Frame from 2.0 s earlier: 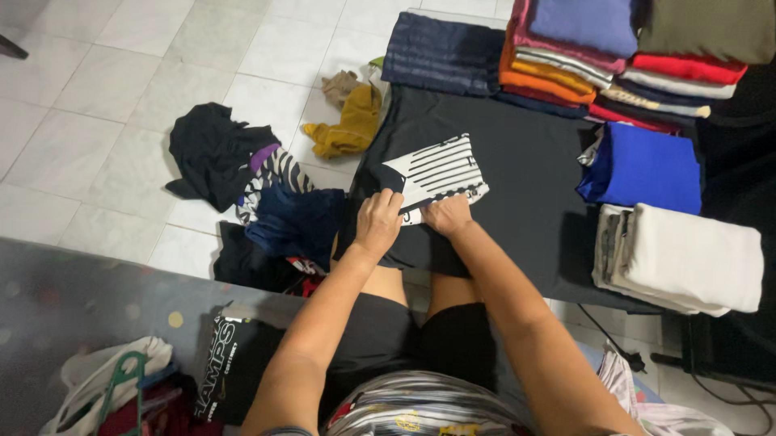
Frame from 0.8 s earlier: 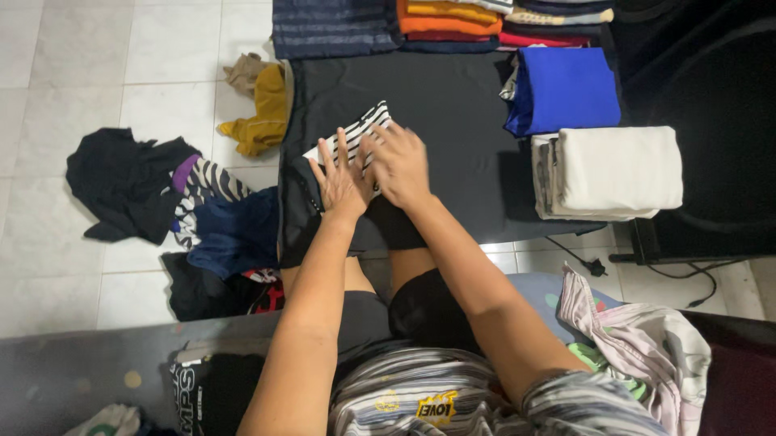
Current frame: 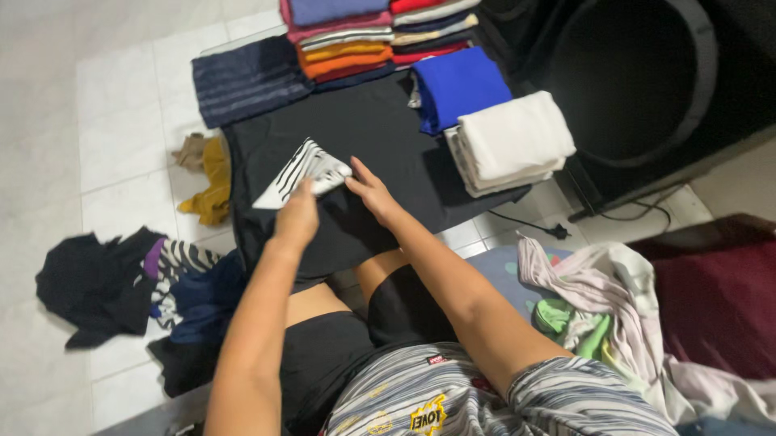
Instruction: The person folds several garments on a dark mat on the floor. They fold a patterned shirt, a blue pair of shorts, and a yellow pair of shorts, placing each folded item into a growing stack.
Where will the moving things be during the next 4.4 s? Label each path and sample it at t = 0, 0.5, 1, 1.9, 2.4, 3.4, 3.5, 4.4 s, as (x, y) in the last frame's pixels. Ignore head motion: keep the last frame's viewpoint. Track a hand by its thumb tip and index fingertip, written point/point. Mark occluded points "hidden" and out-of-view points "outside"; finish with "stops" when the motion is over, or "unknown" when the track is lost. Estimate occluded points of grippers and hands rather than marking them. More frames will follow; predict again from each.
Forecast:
black and white patterned Gucci shirt: (308, 182) (352, 181) (345, 160) (470, 94) (484, 78) stops
blue denim pants: (206, 297) (206, 297) (206, 297) (206, 297) (206, 297) (206, 297) (206, 297) (238, 277)
left hand: (307, 200)/(307, 176) (323, 179)/(322, 159) (319, 162)/(313, 151) (441, 94)/(436, 84) (447, 82)/(428, 54) (315, 254)/(290, 234) (320, 254)/(296, 234) (265, 232)/(248, 235)
right hand: (347, 178)/(351, 159) (368, 192)/(361, 180) (382, 184)/(386, 176) (392, 201)/(396, 167) (392, 198)/(397, 168) (405, 189)/(406, 166) (401, 193)/(399, 169) (292, 188)/(282, 165)

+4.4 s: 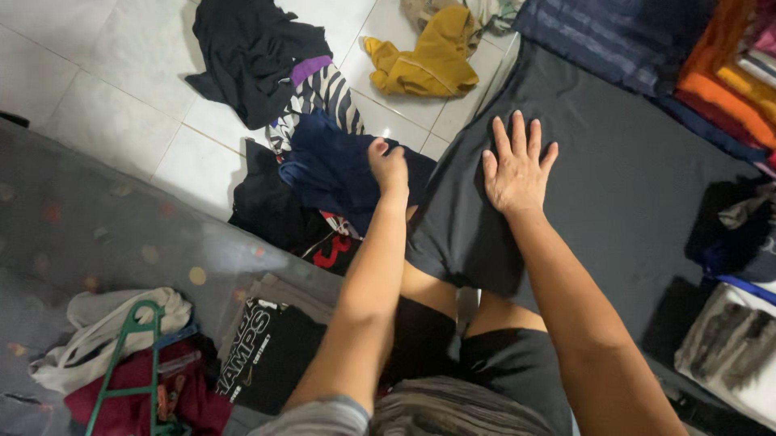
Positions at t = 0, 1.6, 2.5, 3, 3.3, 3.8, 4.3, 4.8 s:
blue denim pants: (346, 170) (379, 177) (347, 160) (343, 143) (408, 119) (524, 190) (532, 220) (559, 271)
left hand: (399, 147)/(381, 135) (364, 133)/(359, 140) (349, 198)/(317, 168) (291, 116)/(296, 102) (349, 134)/(355, 84) (477, 278)/(491, 254) (502, 229)/(502, 208) (480, 270)/(499, 252)
right hand: (486, 154)/(499, 119) (480, 149)/(493, 114) (474, 153)/(487, 117) (479, 156)/(492, 120) (520, 170)/(518, 130) (620, 244)/(604, 221) (522, 272)/(527, 251) (493, 299)/(560, 236)

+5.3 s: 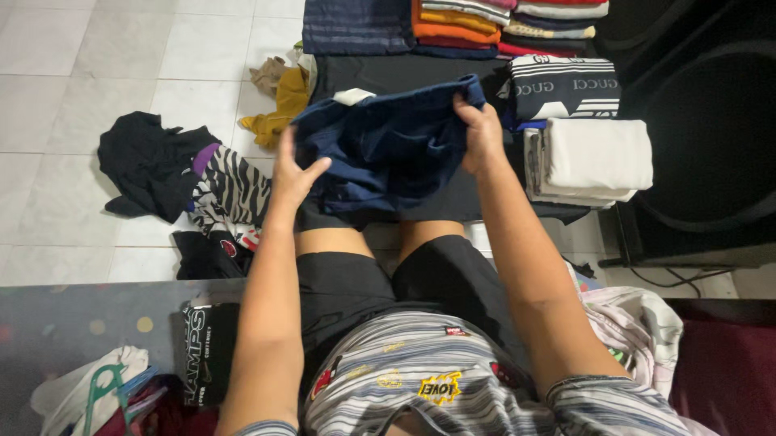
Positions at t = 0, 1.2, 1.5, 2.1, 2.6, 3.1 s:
blue denim pants: (382, 151) (389, 175) (399, 168) (387, 146) (368, 164) (360, 162)
left hand: (327, 164)/(292, 129) (303, 146)/(305, 116) (296, 146)/(291, 138) (261, 83)/(262, 65) (401, 151)/(392, 131) (396, 170)/(386, 153)
right hand: (455, 99)/(454, 100) (488, 131)/(479, 105) (491, 134)/(501, 123) (520, 100)/(528, 87) (412, 156)/(415, 148) (406, 165)/(406, 155)

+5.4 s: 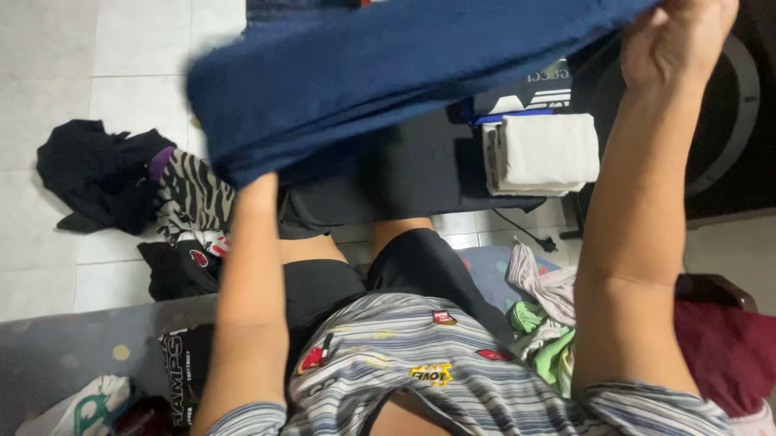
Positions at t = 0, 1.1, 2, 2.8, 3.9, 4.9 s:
blue denim pants: (388, 79) (410, 143) (394, 155) (409, 158) (411, 168) (415, 165)
left hand: (285, 122)/(273, 103) (233, 213)/(234, 221) (160, 213)/(168, 201) (232, 222)/(235, 218) (358, 141)/(341, 119) (369, 168)/(368, 144)

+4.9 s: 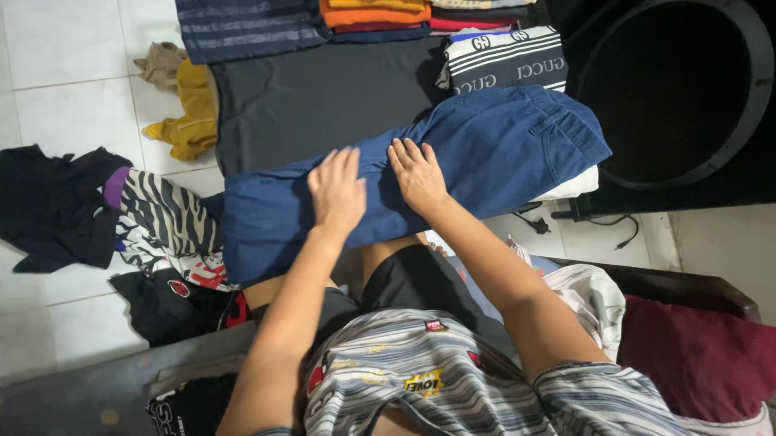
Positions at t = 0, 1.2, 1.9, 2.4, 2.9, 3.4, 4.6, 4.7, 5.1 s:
blue denim pants: (412, 176) (389, 181) (392, 184) (384, 182) (322, 184) (336, 187) (322, 184) (322, 187) (328, 184)
left hand: (361, 182)/(359, 156) (387, 153)/(386, 134) (396, 169)/(388, 138) (411, 169)/(391, 134) (402, 165)/(396, 135) (402, 165)/(398, 137) (406, 163)/(405, 143) (405, 162)/(404, 143) (327, 157)/(335, 149)
right hand: (399, 172)/(392, 146) (519, 105)/(536, 93) (587, 144)/(610, 146) (541, 146)/(569, 155) (402, 203)/(398, 180) (382, 228)/(374, 188) (401, 169)/(395, 143) (390, 151)/(388, 123) (389, 147)/(395, 119)

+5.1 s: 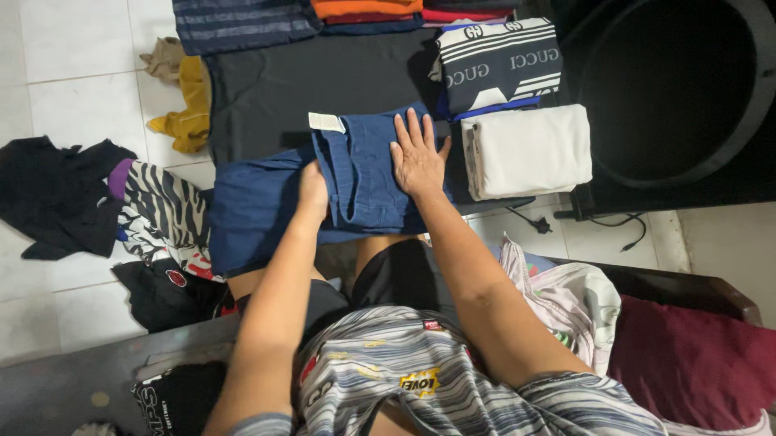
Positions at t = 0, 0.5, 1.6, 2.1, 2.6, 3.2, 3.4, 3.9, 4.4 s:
blue denim pants: (333, 184) (331, 184) (313, 188) (328, 180) (337, 175) (341, 178) stops
left hand: (333, 157)/(340, 150) (275, 197)/(270, 187) (189, 212)/(202, 199) (201, 202)/(199, 158) (316, 179)/(295, 164) (325, 175)/(320, 168) (315, 171)/(296, 141) (245, 208)/(231, 213) (263, 182)/(252, 165)
right hand: (393, 146)/(399, 118) (390, 146)/(404, 116) (401, 143)/(415, 112) (397, 139)/(412, 108) (393, 139)/(408, 109) (392, 140)/(407, 110) (394, 139)/(409, 109) (357, 169)/(380, 153) (372, 167)/(367, 150)

